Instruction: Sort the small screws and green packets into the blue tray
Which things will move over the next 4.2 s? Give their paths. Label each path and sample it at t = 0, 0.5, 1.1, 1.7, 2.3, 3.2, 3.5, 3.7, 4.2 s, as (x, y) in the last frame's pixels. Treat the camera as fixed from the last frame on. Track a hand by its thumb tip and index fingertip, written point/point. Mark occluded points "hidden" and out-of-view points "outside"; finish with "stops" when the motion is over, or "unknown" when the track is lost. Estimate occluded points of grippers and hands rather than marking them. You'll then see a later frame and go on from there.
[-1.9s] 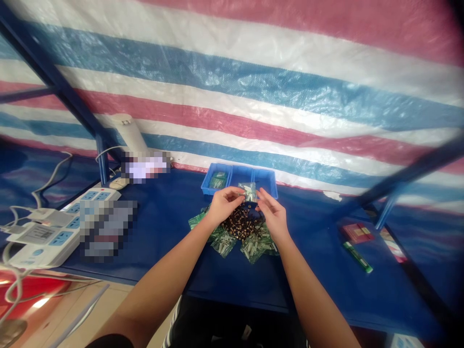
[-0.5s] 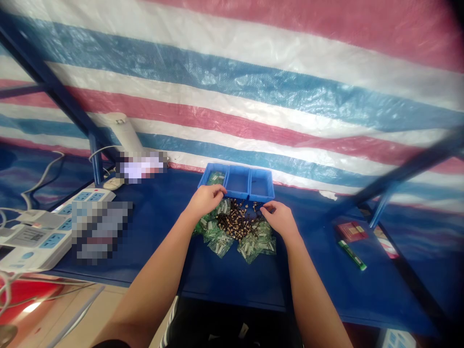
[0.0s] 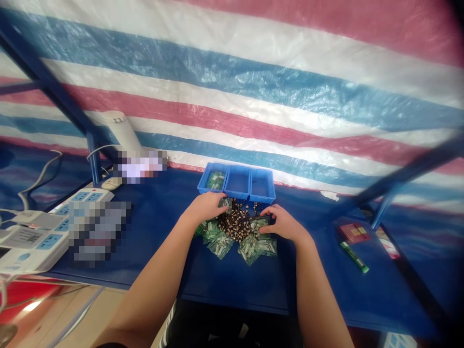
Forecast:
small green packet: (225, 205) (228, 204) (249, 207) (249, 203) stops
left hand: (229, 207)/(228, 197) (233, 203)/(227, 203) (247, 202)/(245, 205) (250, 205)/(248, 201) (246, 199)/(244, 196) (246, 202)/(244, 205) (245, 201)/(243, 203) (245, 200)/(243, 204) (245, 200)/(244, 200)
right hand: (261, 230)/(262, 216) (261, 221)/(261, 214) (257, 205)/(256, 205) (255, 205)/(254, 202) (255, 204)/(255, 198) stops

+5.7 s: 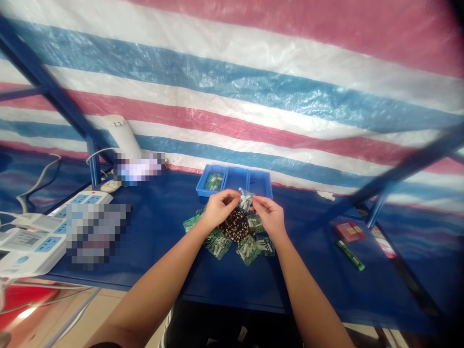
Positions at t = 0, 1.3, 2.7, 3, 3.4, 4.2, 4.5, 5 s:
small green packet: (245, 200) (215, 182) stops
small green packet: hidden (216, 208) (246, 202) stops
left hand: (239, 199)/(240, 197) (215, 186)/(217, 188) (242, 201)/(240, 200) (239, 198)/(241, 199) (244, 205)/(243, 192) (242, 201)/(238, 200) stops
right hand: (254, 203)/(253, 199) (259, 224)/(258, 210) (255, 202)/(253, 201) (254, 204)/(252, 199) (254, 205)/(253, 203) (252, 205)/(252, 203) (253, 204)/(252, 202) (258, 201)/(254, 199)

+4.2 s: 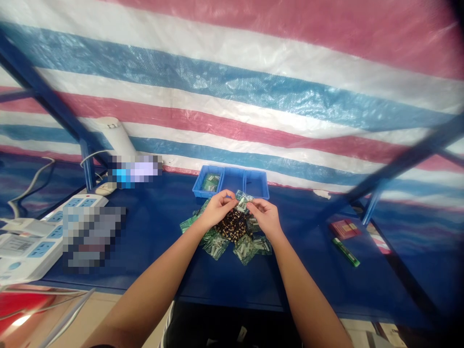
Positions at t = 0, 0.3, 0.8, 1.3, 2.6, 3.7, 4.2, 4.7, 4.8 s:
small green packet: (244, 201) (243, 203) (243, 201) (244, 201) (246, 204) (243, 202) (237, 192) (212, 183) (212, 183)
left hand: (238, 201)/(234, 201) (237, 201)/(234, 202) (236, 200)/(237, 200) (238, 204)/(238, 199) (240, 204)/(240, 201) (239, 201)/(236, 205) (231, 195)/(228, 198) (207, 187)/(208, 191) (207, 187)/(207, 192)

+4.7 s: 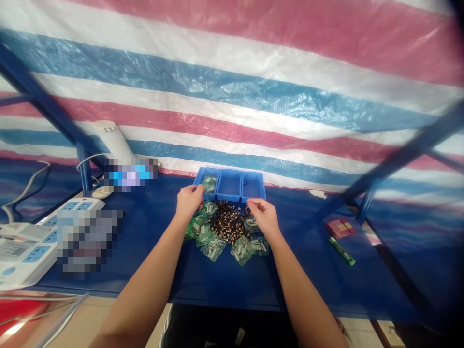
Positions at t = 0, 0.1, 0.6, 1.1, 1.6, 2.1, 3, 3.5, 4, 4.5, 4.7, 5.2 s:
small green packet: (251, 225) (251, 225) (251, 225) (253, 225) (245, 213) (242, 199) (240, 203) (241, 203) (240, 204) (240, 199) (240, 199) (233, 189)
left hand: (204, 188)/(205, 193) (203, 189)/(204, 193) (204, 190)/(203, 191) (217, 192)/(216, 197) (241, 213)/(244, 209) (236, 202)/(233, 200) (234, 202)/(234, 201) (233, 203)/(233, 202) (234, 203)/(233, 200) (232, 203)/(233, 201) (233, 204)/(234, 202) (227, 197)/(226, 194)
right hand: (249, 203)/(247, 203) (250, 203)/(247, 203) (258, 209)/(257, 211) (254, 216)/(257, 209) (250, 210)/(251, 198) (246, 205)/(246, 203) (249, 204)/(248, 200) (247, 205)/(251, 201) (247, 204)/(247, 202) (250, 202)/(248, 199) (248, 204)/(247, 201) (248, 205)/(245, 197)

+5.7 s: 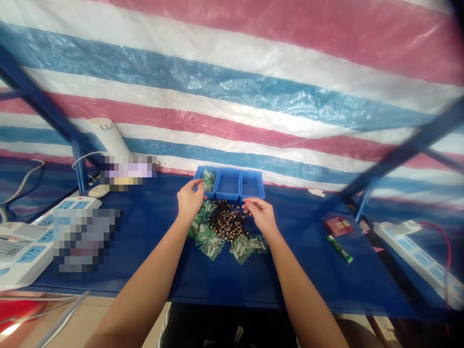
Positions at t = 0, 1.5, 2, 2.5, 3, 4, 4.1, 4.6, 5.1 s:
small green packet: (209, 208) (210, 206) (214, 203) (234, 200) (236, 204) (237, 205) (237, 206) (237, 206) (238, 200)
small green packet: (241, 250) (239, 248) (243, 239) stops
small green packet: (258, 245) (257, 242) (256, 234) stops
left hand: (203, 184)/(204, 181) (210, 209)/(203, 205) (216, 196)/(210, 198) (232, 200)/(228, 201) (233, 204)/(231, 202) (233, 202)/(233, 205) (233, 202)/(232, 205) (234, 205)/(233, 205) (232, 200)/(233, 199)
right hand: (247, 202)/(243, 201) (251, 241)/(257, 228) (248, 223)/(255, 222) (243, 204)/(242, 204) (244, 204)/(243, 205) (244, 203)/(243, 204) (244, 203)/(243, 206) (244, 203)/(243, 204) (245, 204)/(243, 201)

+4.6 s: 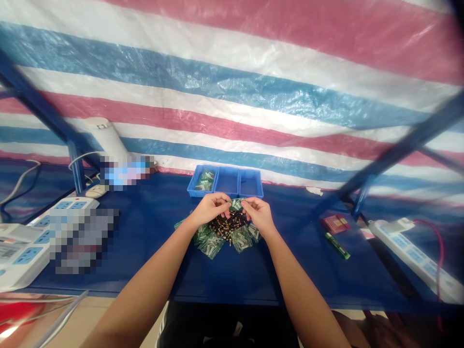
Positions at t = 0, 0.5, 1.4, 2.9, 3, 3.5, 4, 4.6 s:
small green packet: (236, 205) (237, 199) (234, 202) (220, 188) (206, 181) (202, 180) (204, 181) (206, 179)
left hand: (233, 204)/(232, 204) (231, 199)/(232, 198) (229, 202)/(227, 200) (215, 193)/(213, 196) (203, 189)/(202, 192) (196, 184)/(194, 188) (199, 184)/(199, 184) (203, 189)/(206, 186)
right hand: (242, 202)/(242, 203) (243, 203)/(242, 200) (240, 205)/(243, 199) (244, 202)/(242, 201) (245, 202)/(242, 201) (247, 202)/(244, 202) (248, 202)/(245, 202) (255, 205)/(252, 207)

